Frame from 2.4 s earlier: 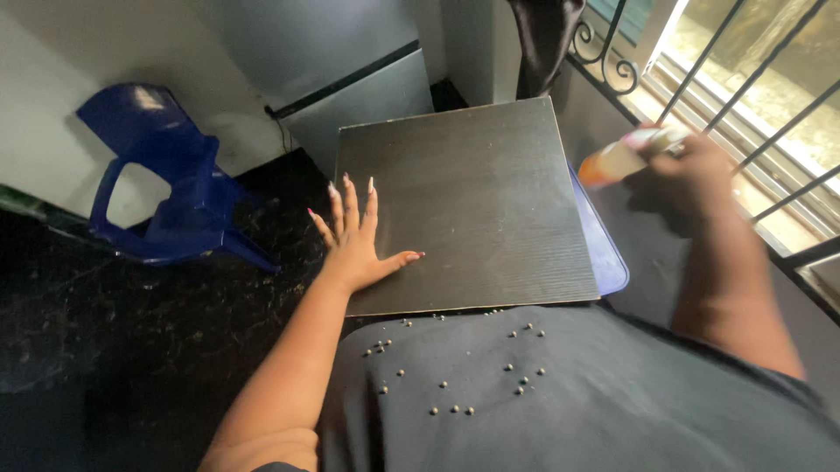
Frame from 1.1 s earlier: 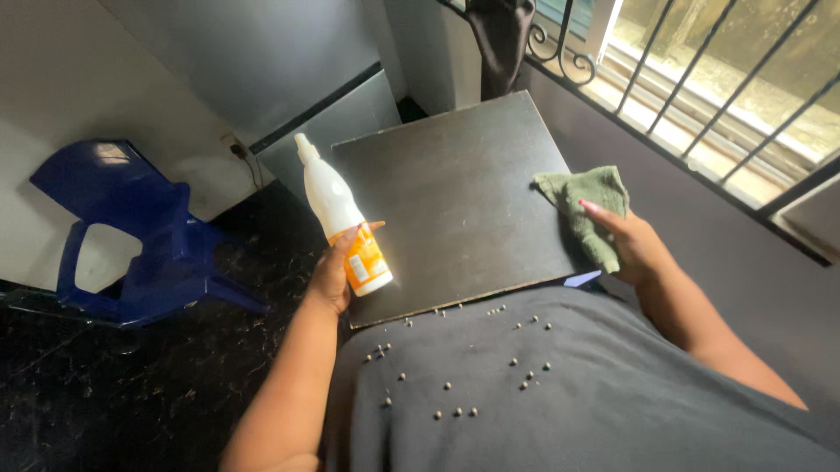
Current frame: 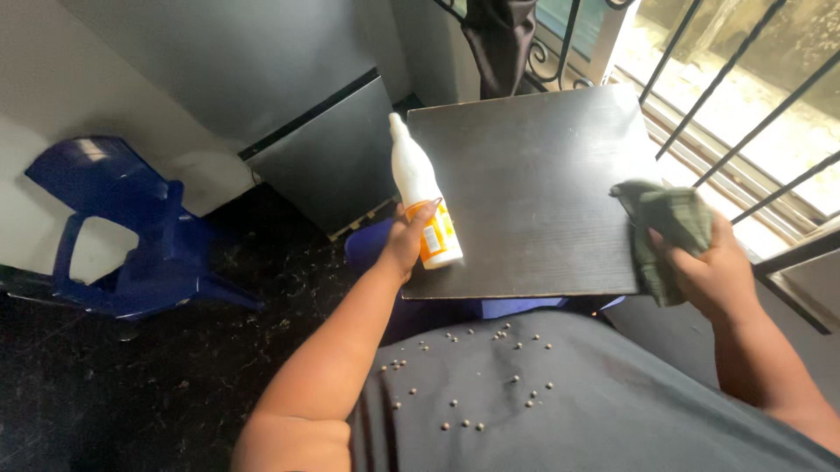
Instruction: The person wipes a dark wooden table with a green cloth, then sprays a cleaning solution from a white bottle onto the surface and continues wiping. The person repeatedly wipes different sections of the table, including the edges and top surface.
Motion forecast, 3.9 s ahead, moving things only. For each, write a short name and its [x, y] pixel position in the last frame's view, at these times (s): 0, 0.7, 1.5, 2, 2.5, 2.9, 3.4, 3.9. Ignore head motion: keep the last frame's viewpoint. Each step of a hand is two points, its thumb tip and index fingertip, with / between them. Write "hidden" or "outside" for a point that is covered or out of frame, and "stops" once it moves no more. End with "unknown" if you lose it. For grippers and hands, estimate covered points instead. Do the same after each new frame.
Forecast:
white spray bottle with orange label: [423, 194] [417, 186] [451, 197] [449, 208] [440, 211] [397, 213] [559, 217] [785, 278]
green cloth: [667, 233] [462, 136] [526, 103] [554, 202] [450, 120] [467, 216] [566, 280] [523, 254]
left hand: [432, 208]/[433, 202] [435, 198]/[431, 183] [457, 217]/[440, 171] [455, 232]/[444, 185] [455, 244]/[434, 195] [412, 237]/[400, 204] [558, 281]/[531, 232] [532, 287]/[533, 223]
right hand: [657, 247]/[668, 217] [457, 168]/[470, 128] [526, 120]/[529, 101] [555, 221]/[552, 182] [456, 139]/[453, 120] [464, 279]/[435, 238] [613, 232]/[611, 117] outside/[759, 142]

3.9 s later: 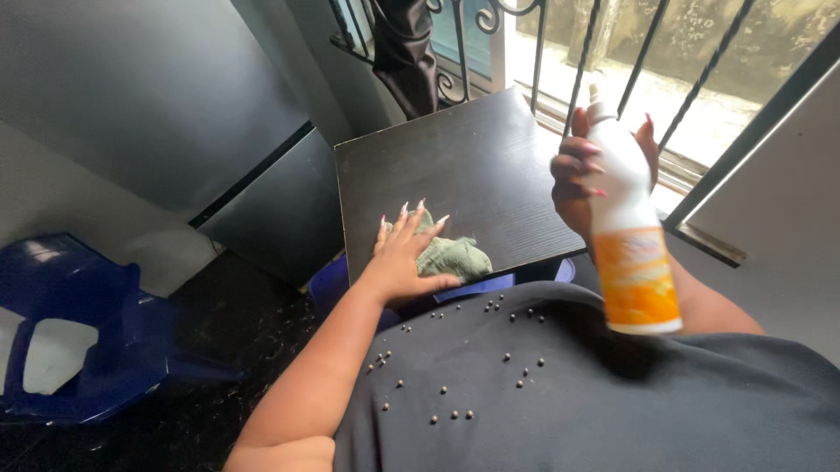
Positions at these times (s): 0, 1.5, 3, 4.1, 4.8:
white spray bottle with orange label: [625, 216] [538, 202] [491, 138] [422, 288] [430, 342]
green cloth: [444, 252] [356, 256] [289, 277] [373, 219] [422, 275]
left hand: [457, 279]/[448, 223] [331, 259]/[339, 235] [246, 289]/[260, 265] [374, 248]/[359, 219] [378, 360]/[387, 216]
right hand: [644, 122]/[575, 116] [524, 210]/[492, 180] [440, 138]/[399, 110] [444, 283]/[419, 250] [443, 283]/[418, 249]

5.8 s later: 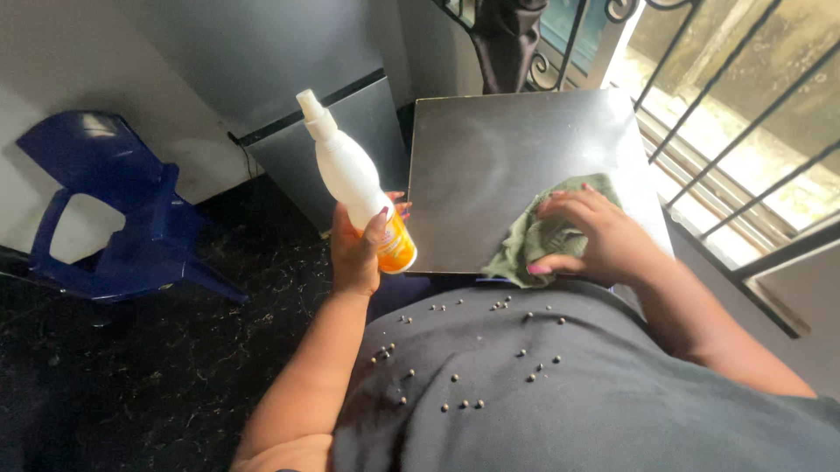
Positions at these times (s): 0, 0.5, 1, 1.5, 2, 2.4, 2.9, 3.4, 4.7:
white spray bottle with orange label: [358, 187] [396, 223] [396, 220] [394, 219] [385, 221] [387, 227] [388, 228] [394, 221] [372, 273]
green cloth: [551, 233] [572, 184] [524, 225] [536, 133] [469, 237] [440, 130] [593, 116] [488, 220] [440, 209]
left hand: [391, 220]/[382, 193] [409, 244]/[419, 227] [408, 242]/[422, 225] [401, 239]/[420, 225] [391, 237]/[407, 223] [394, 244]/[413, 235] [394, 248]/[416, 236] [395, 240]/[423, 231] [382, 281]/[373, 260]
right hand: [545, 263]/[547, 204] [563, 179]/[574, 148] [518, 247]/[503, 202] [520, 138]/[523, 106] [485, 262]/[439, 243] [438, 138]/[422, 122] [584, 127]/[578, 107] [493, 259]/[472, 221] [441, 229]/[424, 199]

